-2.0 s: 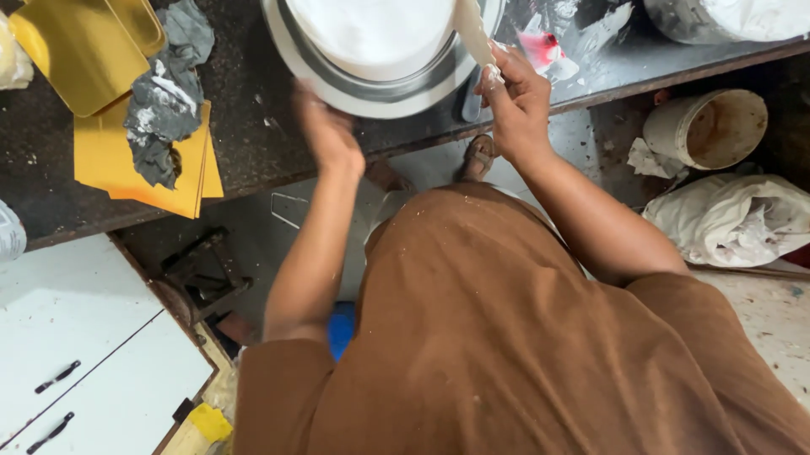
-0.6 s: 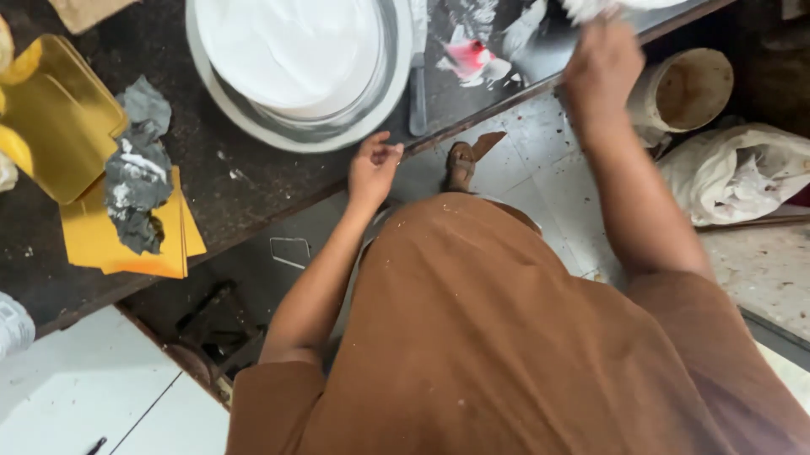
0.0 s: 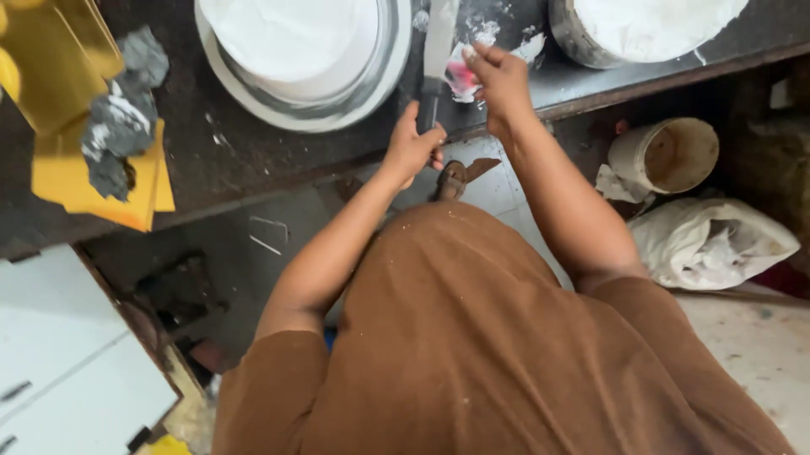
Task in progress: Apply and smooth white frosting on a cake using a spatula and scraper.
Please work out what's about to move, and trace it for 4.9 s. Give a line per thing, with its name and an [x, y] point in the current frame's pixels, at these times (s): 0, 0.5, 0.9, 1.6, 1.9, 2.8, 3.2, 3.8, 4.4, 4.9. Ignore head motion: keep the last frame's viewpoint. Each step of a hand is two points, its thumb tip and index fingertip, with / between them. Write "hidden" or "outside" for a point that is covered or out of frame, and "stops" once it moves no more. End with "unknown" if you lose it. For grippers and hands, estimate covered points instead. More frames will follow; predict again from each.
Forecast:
long black-handled metal spatula: [437, 53] [640, 177] [399, 123] [250, 123] [248, 94] [223, 151] [150, 161] [193, 110] [254, 53] [200, 60]
round metal turntable with white frosted cake: [301, 35] [301, 35] [301, 35] [301, 35] [301, 35] [301, 35] [301, 35] [301, 35] [275, 69] [265, 67]
left hand: [442, 132]/[429, 105] [456, 201]/[446, 169] [413, 175]/[392, 142] [377, 198]/[363, 162] [391, 198]/[367, 175] [379, 157]/[356, 158] [381, 184]/[372, 180] [341, 161]/[329, 163] [287, 144]/[303, 138] [256, 142]/[275, 144]
right hand: [471, 52]/[473, 44] [638, 47]/[641, 52] [511, 111]/[501, 82] [648, 90]/[645, 101] unknown

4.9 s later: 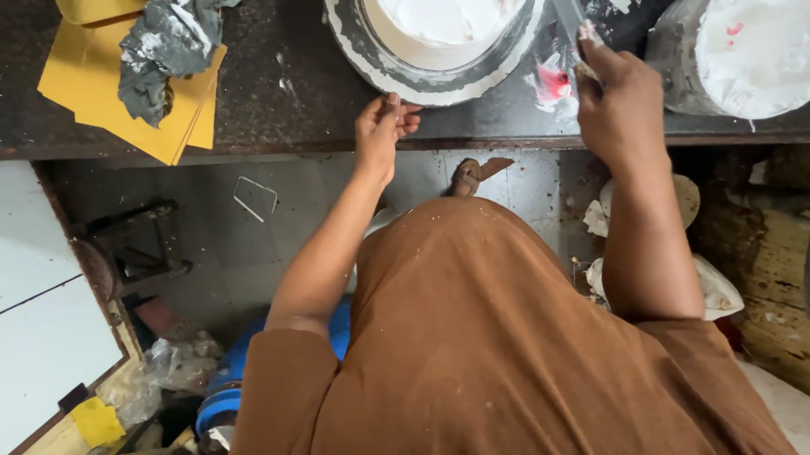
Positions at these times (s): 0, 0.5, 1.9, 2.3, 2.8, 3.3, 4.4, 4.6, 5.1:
long black-handled metal spatula: [571, 19] [521, 32] [578, 8] [497, 9] [647, 109] [624, 128] [703, 191] [701, 191] [666, 117]
round metal turntable with white frosted cake: [438, 23] [445, 6] [432, 19] [427, 20] outside stops
left hand: [394, 95]/[406, 103] [487, 139]/[491, 103] [364, 66]/[369, 67] [368, 72]/[372, 72] [530, 163]/[520, 153] [539, 170]/[518, 176] [549, 238]/[557, 222] [542, 229]/[560, 212] [516, 183]/[540, 161]
right hand: [587, 76]/[589, 43] [523, 63]/[516, 42] [585, 56]/[585, 43] [511, 51]/[513, 40] [621, 91]/[660, 52] [738, 165]/[757, 158] [645, 211]/[672, 200] [653, 209]/[670, 200] [584, 178]/[623, 157]

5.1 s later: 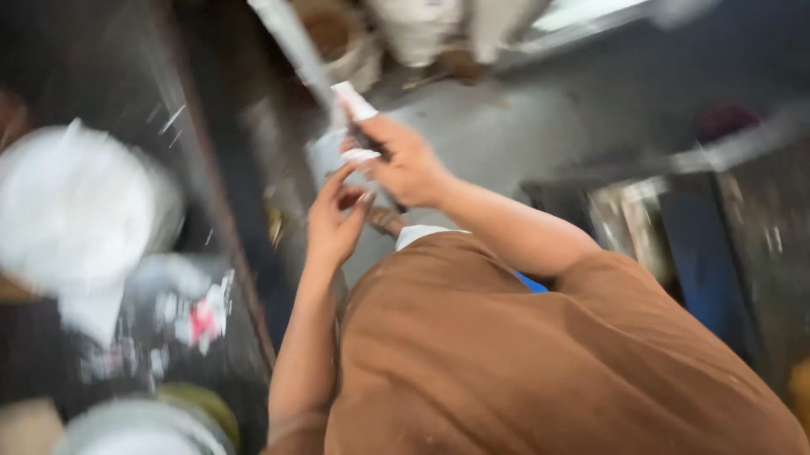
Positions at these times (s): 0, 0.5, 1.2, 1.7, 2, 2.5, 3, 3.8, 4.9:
long black-handled metal spatula: [310, 70] [233, 135] [138, 180] [127, 250] [135, 245] [171, 199] [139, 172] [130, 252] [168, 208]
round metal turntable with white frosted cake: [142, 437] [106, 328] [110, 313] [137, 279] [89, 318] [89, 318] [144, 287] [177, 264] [131, 306]
left hand: [367, 198]/[355, 165] [247, 224]/[248, 215] [206, 300]/[195, 291] [208, 298]/[198, 289] [249, 278]/[246, 257] [220, 265]/[236, 260] [127, 354]/[121, 365] [214, 302]/[214, 296] [233, 252]/[226, 247]
right hand: [359, 161]/[347, 114] [304, 151]/[274, 137] [167, 181]/[157, 178] [161, 242]/[154, 236] [154, 250]/[154, 256] outside [182, 174]/[162, 176] [142, 252]/[139, 245] [185, 227]/[142, 202]

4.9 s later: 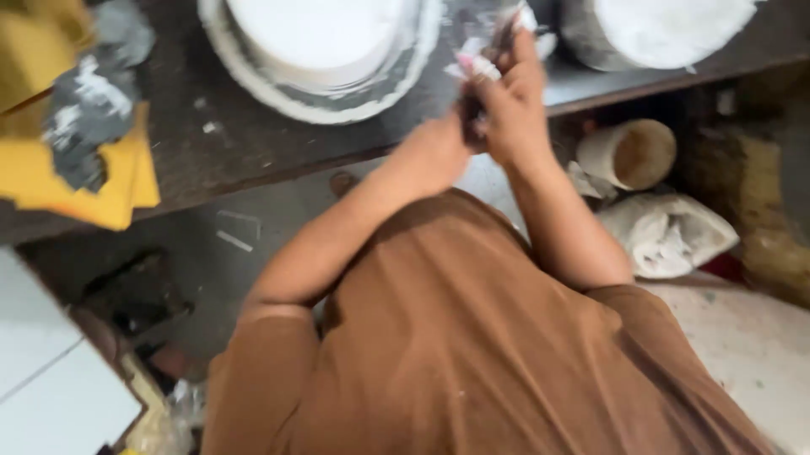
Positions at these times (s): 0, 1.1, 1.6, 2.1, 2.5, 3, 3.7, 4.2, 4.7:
long black-handled metal spatula: [494, 53] [395, 7] [460, 35] [454, 37] [486, 9] [464, 0] [341, 36] [504, 139] [474, 39]
round metal turntable with white frosted cake: [320, 30] [333, 40] [302, 16] [302, 16] [323, 31] [330, 41] [307, 44] [309, 28] [309, 28]
left hand: [456, 133]/[452, 120] [314, 109]/[300, 99] [429, 143]/[445, 122] [404, 115]/[403, 134] [262, 69]/[243, 64] [299, 92]/[306, 89] [312, 102]/[311, 96] [450, 164]/[449, 152] [445, 120]/[442, 130]
right hand: [474, 76]/[488, 21] [417, 37]/[423, 27] [464, 69]/[457, 70] [625, 53]/[635, 23] [492, 60]/[496, 30] [481, 28]/[481, 14] [383, 74]/[386, 63] [550, 60]/[544, 60] [498, 83]/[502, 23]

